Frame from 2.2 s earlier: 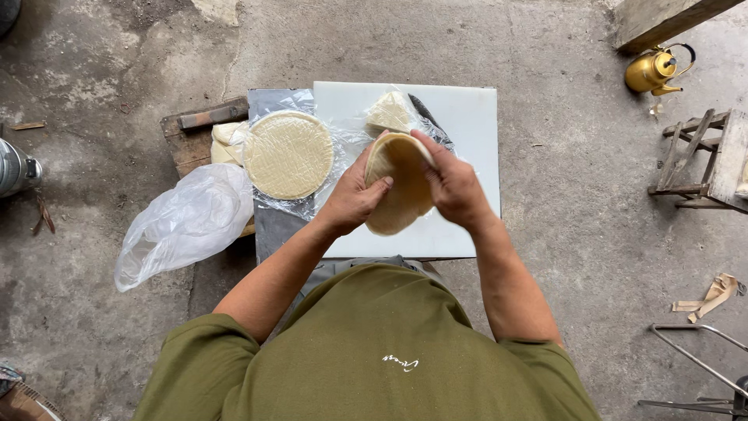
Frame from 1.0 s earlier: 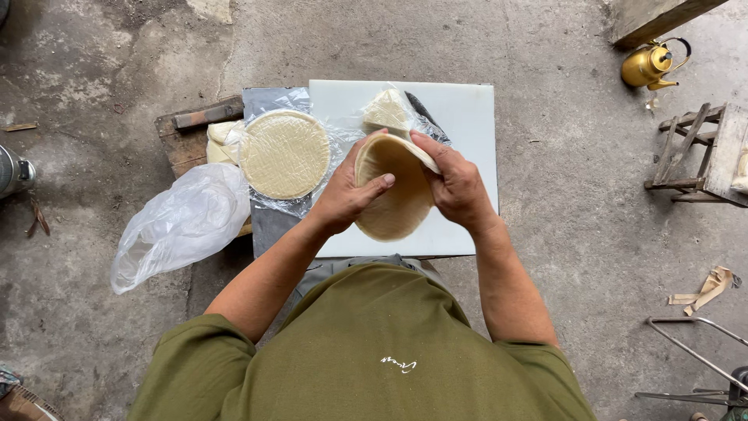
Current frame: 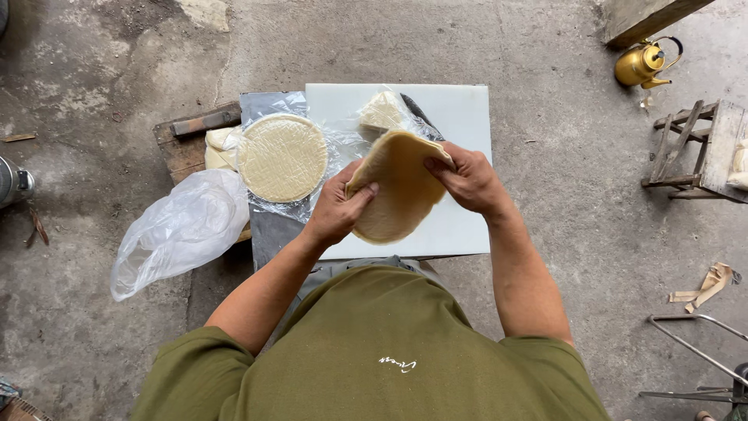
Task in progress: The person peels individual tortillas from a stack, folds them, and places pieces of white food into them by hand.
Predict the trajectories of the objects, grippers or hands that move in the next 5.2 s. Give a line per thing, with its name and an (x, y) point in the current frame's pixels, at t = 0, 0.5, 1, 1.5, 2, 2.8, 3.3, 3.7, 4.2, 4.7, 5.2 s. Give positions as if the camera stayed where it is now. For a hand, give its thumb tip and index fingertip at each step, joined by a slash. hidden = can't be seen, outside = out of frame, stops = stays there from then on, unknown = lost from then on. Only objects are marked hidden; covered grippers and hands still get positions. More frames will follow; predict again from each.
small stack of round tortillas: (397, 185) (399, 184) (399, 194) (400, 181) (407, 186) (398, 182) (397, 181) (402, 185) (385, 176) (395, 187) (380, 173)
left hand: (378, 192)/(384, 160) (394, 194)/(396, 146) (388, 198)/(399, 153) (397, 180)/(397, 153) (406, 196)/(412, 147) (387, 180)/(393, 156) (395, 187)/(393, 137) (379, 190)/(389, 153) (388, 185)/(387, 149) (380, 199)/(387, 165) (386, 179)/(378, 142)
right hand: (428, 164)/(422, 144) (396, 177)/(414, 143) (415, 171)/(420, 137) (429, 174)/(425, 146) (412, 183)/(430, 150) (421, 178)/(410, 147) (403, 180)/(415, 145) (417, 167)/(419, 136) (405, 179)/(410, 139) (412, 169)/(410, 138) (397, 177)/(403, 140)

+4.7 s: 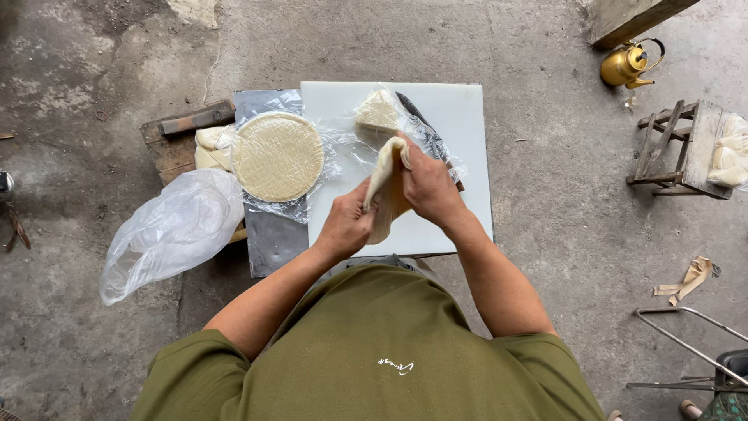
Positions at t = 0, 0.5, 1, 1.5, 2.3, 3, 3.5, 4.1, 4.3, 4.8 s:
small stack of round tortillas: (388, 187) (373, 172) (383, 193) (369, 182) (378, 187) (380, 190) (375, 182) (379, 183) (379, 186) (364, 181)
left hand: (373, 199)/(380, 165) (379, 179)/(371, 142) (373, 198)/(375, 167) (370, 184)/(364, 144) (360, 194)/(365, 163) (382, 196)/(379, 153) (372, 194)/(372, 157) (368, 189)/(363, 151) (373, 194)/(368, 150) (350, 184)/(345, 154)
right hand: (404, 169)/(403, 138) (391, 177)/(396, 140) (399, 169)/(397, 138) (393, 180)/(391, 143) (394, 168)/(385, 142) (385, 180)/(394, 149) (376, 178)/(389, 141) (390, 176)/(386, 147) (387, 175)/(396, 144) (385, 161)/(400, 134)

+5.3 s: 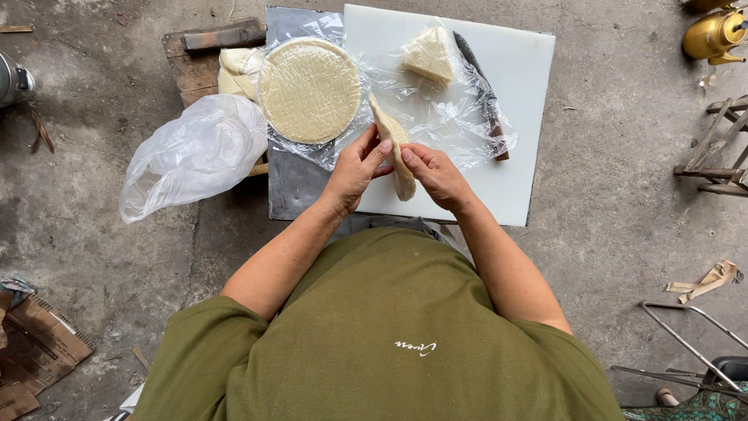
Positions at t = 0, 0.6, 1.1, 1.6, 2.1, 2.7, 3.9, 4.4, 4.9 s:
small stack of round tortillas: (394, 147) (394, 156) (395, 158) (398, 161) (382, 154) (389, 138) (369, 154) (371, 154) (374, 161)
single thin round tortilla: hidden hidden hidden hidden hidden hidden (430, 144) (440, 142) (471, 140)
left hand: (387, 142)/(384, 121) (389, 160)/(387, 140) (389, 163)/(386, 144) (391, 172)/(388, 175) (353, 149)/(361, 133) (376, 154)/(367, 130) (340, 156)/(337, 140) (350, 163)/(339, 147) (345, 165)/(335, 147)
right hand: (405, 154)/(391, 151) (400, 162)/(392, 159) (398, 163)/(397, 167) (401, 157)/(400, 161) (417, 157)/(436, 132) (431, 147)/(421, 141) (451, 137)/(442, 135) (469, 132)/(463, 133) (511, 127)/(507, 130)

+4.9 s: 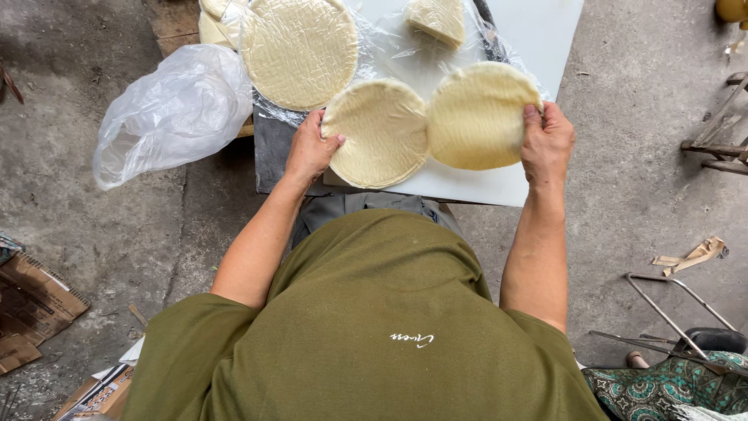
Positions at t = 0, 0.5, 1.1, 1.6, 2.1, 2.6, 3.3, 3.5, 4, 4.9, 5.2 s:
small stack of round tortillas: (375, 133) (379, 135) (379, 134) (384, 142) (386, 165) (398, 147) (391, 150) (385, 146) (406, 144) (422, 143) (408, 140)
single thin round tortilla: (483, 116) (511, 124) (380, 133) hidden hidden hidden hidden hidden hidden hidden hidden
left hand: (343, 137)/(333, 116) (334, 122)/(333, 123) (336, 124)/(340, 120) (359, 151)/(360, 140) (372, 166)/(380, 135) (392, 140)/(403, 100) (394, 141)/(405, 85) (390, 138)/(400, 85) (388, 135)/(395, 99) (395, 135)/(407, 96) (388, 131)/(397, 103)
right hand: (528, 104)/(523, 106) (550, 120)/(543, 116) (420, 138)/(425, 141) (418, 133)/(444, 98) (414, 158)/(409, 141) (432, 131)/(428, 98) (406, 126)/(428, 77) (406, 142)/(413, 94) (436, 118)/(428, 100) (439, 104)/(437, 67) (445, 110)/(439, 94)

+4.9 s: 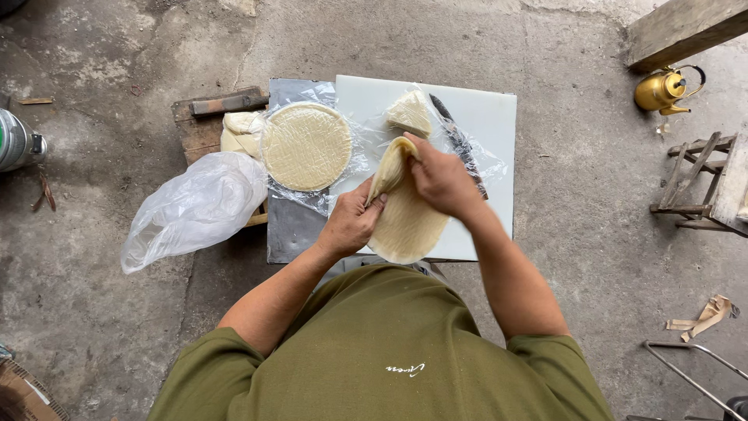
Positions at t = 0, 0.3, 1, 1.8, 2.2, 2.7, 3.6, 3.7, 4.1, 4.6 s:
small stack of round tortillas: (406, 201) (394, 199) (396, 200) (388, 208) (390, 206) (378, 201) (372, 202) (389, 203) (375, 201) (389, 215)
left hand: (384, 195)/(390, 166) (378, 192)/(383, 171) (386, 196)/(390, 173) (365, 205)/(374, 193) (362, 201)/(373, 186) (380, 189)/(372, 146) (377, 196)/(371, 160) (377, 199)/(376, 168) (381, 187)/(384, 166) (377, 205)/(384, 186)
right hand: (416, 171)/(411, 146) (420, 174)/(414, 163) (403, 171)/(402, 140) (406, 178)/(414, 166) (417, 189)/(421, 182) (400, 202)/(390, 162) (388, 195)/(380, 159) (401, 180)/(396, 146) (393, 190)/(389, 154) (405, 191)/(398, 154)

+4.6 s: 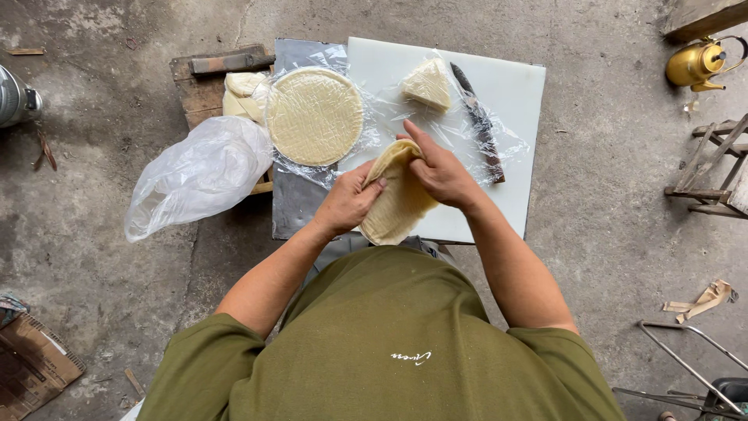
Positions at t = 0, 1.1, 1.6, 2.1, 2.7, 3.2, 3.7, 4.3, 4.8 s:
left hand: (383, 181)/(392, 161) (384, 181)/(390, 160) (391, 184)/(392, 157) (385, 177)/(390, 153) (393, 183)/(393, 154) (372, 168)/(386, 167) (377, 178)/(382, 182) (384, 183)/(384, 183) (380, 177)/(381, 181)
right hand: (414, 166)/(408, 126) (421, 177)/(404, 147) (399, 179)/(395, 142) (416, 174)/(401, 142) (416, 165)/(417, 130) (395, 158)/(403, 134) (391, 176)/(388, 178) (393, 178)/(390, 180) (383, 191)/(384, 186)

